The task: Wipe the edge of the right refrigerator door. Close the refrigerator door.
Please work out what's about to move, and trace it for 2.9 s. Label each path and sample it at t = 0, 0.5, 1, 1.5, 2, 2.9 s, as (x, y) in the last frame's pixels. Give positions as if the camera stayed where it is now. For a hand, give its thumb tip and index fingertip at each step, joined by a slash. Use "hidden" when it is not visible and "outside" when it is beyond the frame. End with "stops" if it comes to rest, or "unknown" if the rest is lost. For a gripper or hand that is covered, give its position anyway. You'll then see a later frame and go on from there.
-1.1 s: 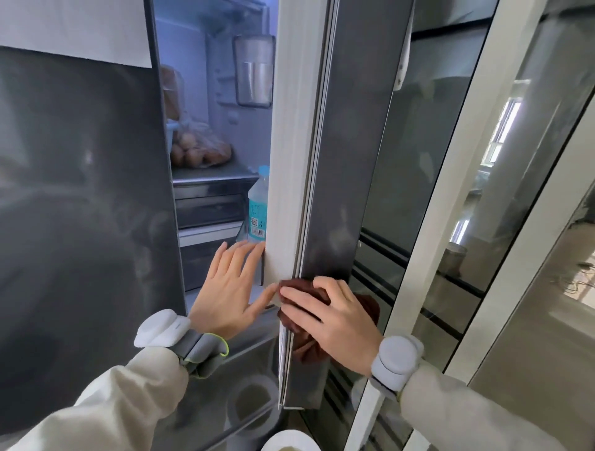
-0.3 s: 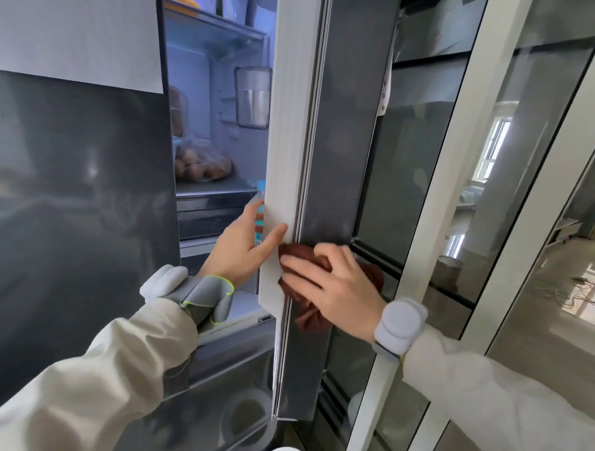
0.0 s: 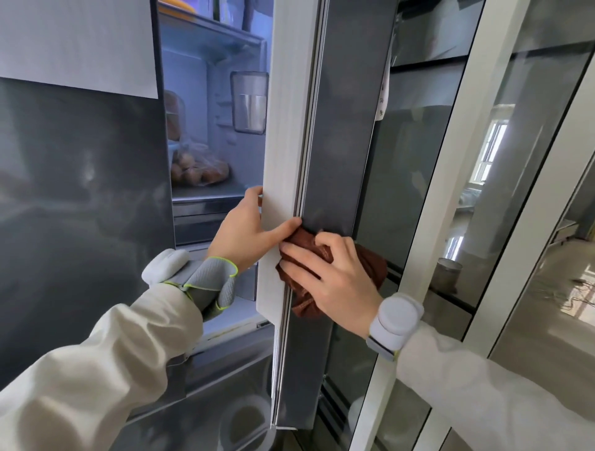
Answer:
brown cleaning cloth: (325, 267) (329, 250) (386, 186) (304, 169) (205, 162) (194, 164)
dark gray refrigerator door: (321, 181) (326, 169) (325, 137) (273, 101) (260, 105) (251, 114)
left hand: (300, 217)/(272, 189) (292, 217)/(275, 188) (220, 143)/(194, 81) (160, 97)/(138, 35) (187, 115)/(182, 71) (174, 121)/(171, 79)
right hand: (297, 260)/(288, 255) (308, 238)/(293, 233) (391, 163)/(414, 113) (293, 142)/(304, 92) (192, 163)/(192, 116) (181, 157)/(183, 124)

